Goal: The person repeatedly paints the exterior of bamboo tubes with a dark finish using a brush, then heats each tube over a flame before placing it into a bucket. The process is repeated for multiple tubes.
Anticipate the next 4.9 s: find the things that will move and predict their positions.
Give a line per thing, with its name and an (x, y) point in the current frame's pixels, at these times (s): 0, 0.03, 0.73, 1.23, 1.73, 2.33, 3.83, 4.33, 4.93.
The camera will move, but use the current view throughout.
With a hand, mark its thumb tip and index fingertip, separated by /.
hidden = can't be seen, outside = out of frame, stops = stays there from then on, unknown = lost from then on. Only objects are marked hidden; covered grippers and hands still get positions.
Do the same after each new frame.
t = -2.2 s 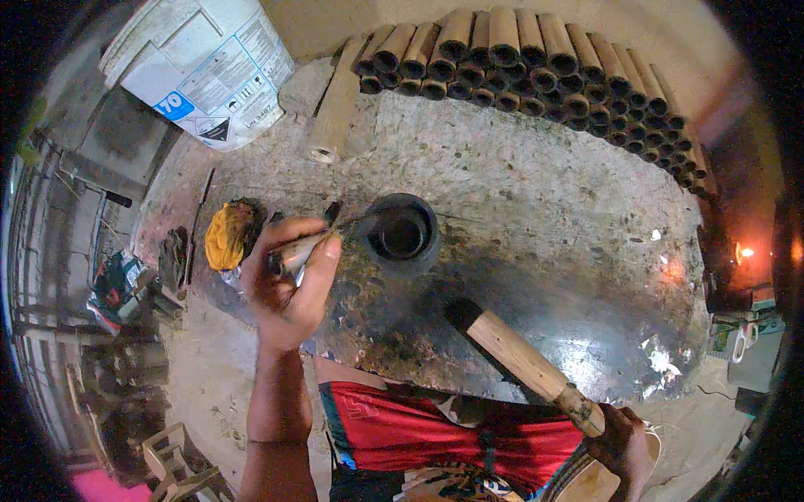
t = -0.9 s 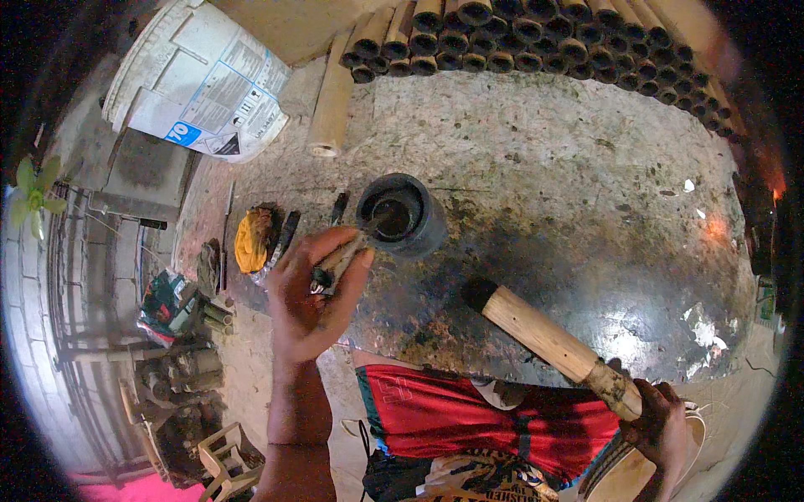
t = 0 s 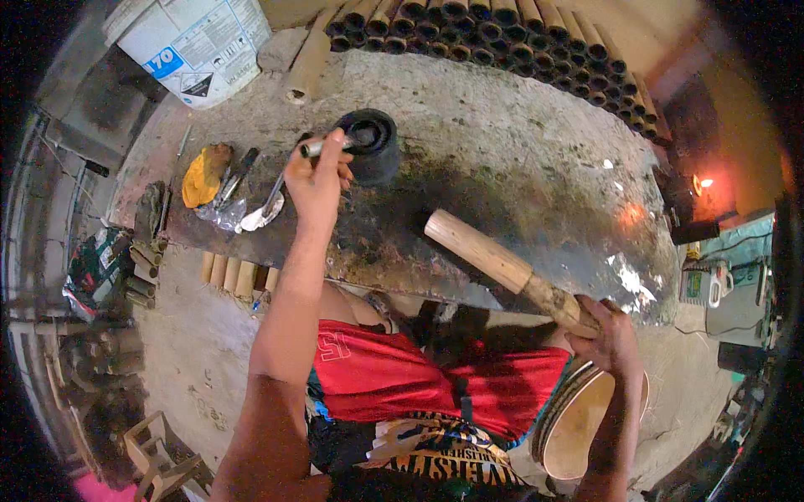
metal-handled paintbrush: (332, 143) (332, 144) (454, 253) (481, 260) (382, 206) (480, 258) (490, 264) (418, 201) (411, 185)
left hand: (341, 138)/(337, 143) (339, 134)/(337, 141) (444, 233)/(439, 235) (479, 248)/(472, 250) (374, 193)/(370, 196) (478, 249)/(473, 247) (486, 255)/(481, 251) (415, 197)/(413, 195) (407, 177)/(401, 176)
right hand: (569, 343)/(580, 301) (568, 343)/(580, 300) (566, 349)/(574, 305) (566, 348)/(572, 305) (564, 349)/(571, 306) (563, 346)/(569, 307) (573, 326)/(570, 305) (564, 343)/(568, 305) (566, 335)/(570, 302)

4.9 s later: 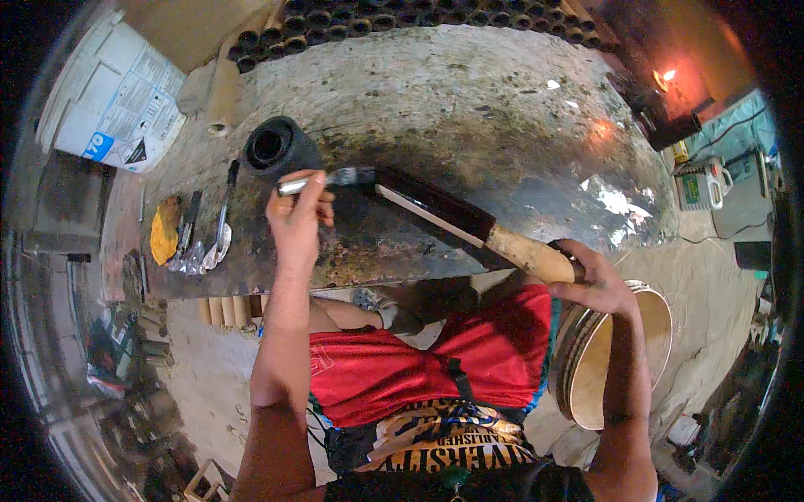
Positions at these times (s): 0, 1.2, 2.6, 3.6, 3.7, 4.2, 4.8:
metal-handled paintbrush: (330, 181) (289, 196) (380, 242) (435, 262) (410, 249) (374, 236) (312, 209)
tapered wooden holding stick: (530, 255) (535, 286) (526, 281) stops
bamboo tube: (433, 207) (428, 243) (426, 239) (430, 232) stops
left hand: (321, 175)/(319, 175) (276, 194)/(280, 191) (378, 242)/(369, 234) (436, 258)/(427, 248) (414, 247)/(404, 238) (381, 235)/(370, 228) (316, 204)/(311, 202)
right hand: (553, 290)/(551, 251) (560, 321)/(550, 284) (555, 312)/(550, 280) (555, 311)/(552, 273) (555, 312)/(552, 272) (552, 315)/(551, 273) (553, 322)/(553, 274)

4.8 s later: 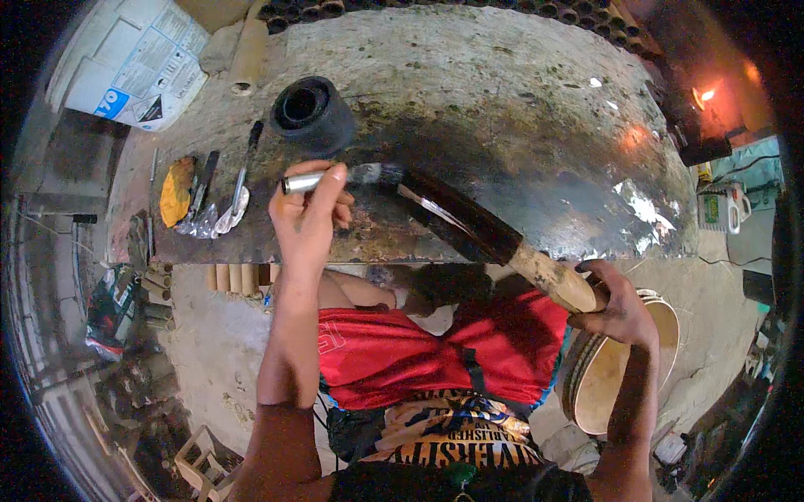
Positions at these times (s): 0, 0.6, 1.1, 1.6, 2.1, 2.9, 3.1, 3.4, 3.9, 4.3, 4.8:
metal-handled paintbrush: (344, 177) (363, 177) (463, 234) (394, 189) (363, 160) (360, 152) (469, 222) (409, 164) (344, 212) (351, 216) (364, 213)
tapered wooden holding stick: (554, 279) (555, 273) (558, 272) (559, 270) (559, 268) (559, 264) (566, 265) (563, 255) (621, 232) (634, 214) (617, 200)
bamboo tube: (460, 215) (462, 212) (463, 206) (469, 202) (469, 199) (475, 190) (479, 185) (480, 184) (614, 107) (643, 109) (625, 94)
left hand: (350, 172)/(343, 169) (362, 169)/(359, 169) (466, 231)/(457, 225) (399, 185)/(393, 182) (368, 154)/(359, 152) (368, 149)/(363, 149) (471, 220)/(465, 212) (411, 162)/(402, 158) (356, 213)/(340, 196) (362, 225)/(351, 207) (371, 222)/(364, 207)
right hand: (576, 321)/(580, 273) (577, 317)/(579, 272) (577, 317)/(582, 273) (581, 307)/(582, 275) (578, 305)/(578, 276) (579, 304)/(579, 275) (587, 286)/(585, 268) (578, 296)/(577, 272) (614, 269)/(614, 248) (621, 244)/(625, 232) (602, 229)/(605, 216)

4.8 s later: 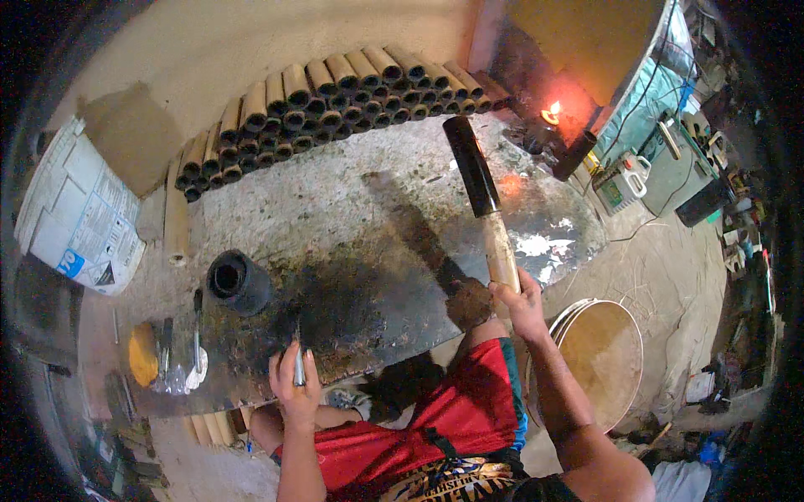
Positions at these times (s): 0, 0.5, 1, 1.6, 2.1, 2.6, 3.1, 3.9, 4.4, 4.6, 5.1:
tapered wooden holding stick: (500, 256) (556, 204) (572, 178) (510, 206) (483, 221) (476, 225) (485, 236) (482, 261) (479, 272) (488, 247) (495, 251)
bamboo tube: (472, 166) (544, 130) (563, 120) (497, 125) (465, 130) (467, 134) (479, 146) (473, 155) (460, 160) (439, 174) (433, 190)
right hand: (496, 286)/(497, 273) (546, 228)/(551, 224) (561, 193)/(566, 195) (496, 223)/(502, 214) (480, 230)/(479, 222) (480, 226)/(470, 224) (478, 238)/(476, 229) (482, 249)/(472, 242) (468, 270)/(469, 248) (477, 263)/(494, 237) (488, 269)/(506, 240)

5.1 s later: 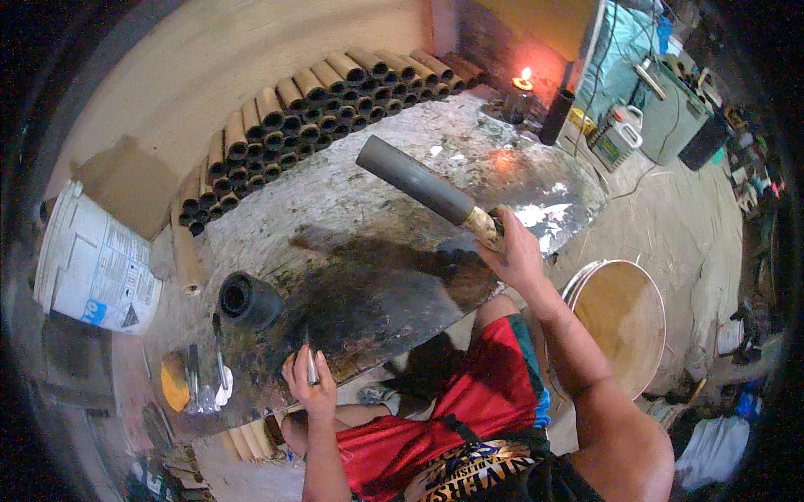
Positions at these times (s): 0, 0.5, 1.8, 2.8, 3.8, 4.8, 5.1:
metal-handled paintbrush: (310, 354) (306, 357) (293, 356) (325, 357) (311, 335) (240, 318) (207, 312)
tapered wooden holding stick: (485, 228) (564, 292) (624, 354) (344, 157) (461, 250) (470, 319) (462, 325)
bamboo tube: (416, 179) (530, 187) (560, 318) hidden hidden hidden hidden
bamboo tube: (309, 85) (309, 85) (309, 85) (309, 85) (395, 183) (388, 305) (380, 319)
left hand: (318, 356)/(305, 348) (311, 356)/(300, 347) (298, 353)/(289, 343) (335, 358)/(320, 349) (326, 334)/(309, 321) (253, 316)/(235, 301) (206, 307)/(204, 309)
right hand: (481, 247)/(494, 215) (555, 284)/(546, 273) (622, 369)/(627, 362) (344, 163)/(357, 154) (444, 268)/(452, 228) (472, 340)/(466, 305) (471, 342)/(462, 309)

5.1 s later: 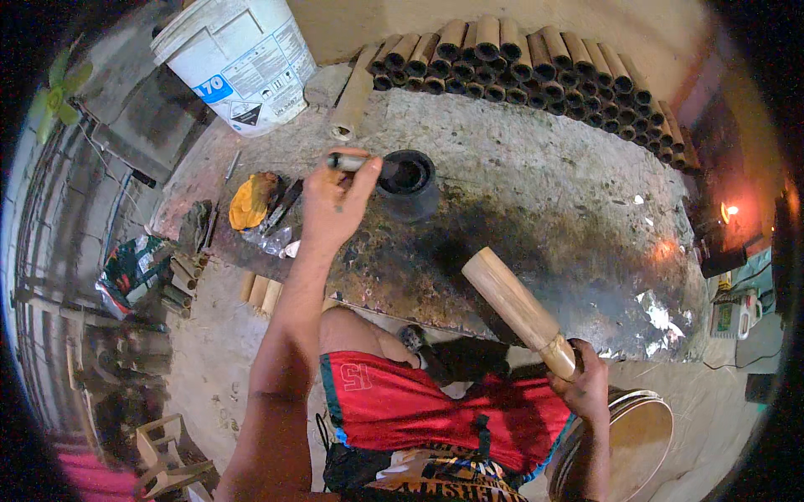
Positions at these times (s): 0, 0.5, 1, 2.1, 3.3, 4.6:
metal-handled paintbrush: (371, 167) (398, 204) (389, 192) (413, 238) (427, 261) (427, 257)
bamboo tube: (510, 299) (506, 305) (505, 306) (519, 320) (516, 319) (525, 315)
left hand: (375, 162)/(367, 161) (405, 205)/(403, 188) (398, 191)/(389, 183) (409, 224)/(407, 229) (427, 250)/(419, 253) (426, 248)/(422, 248)

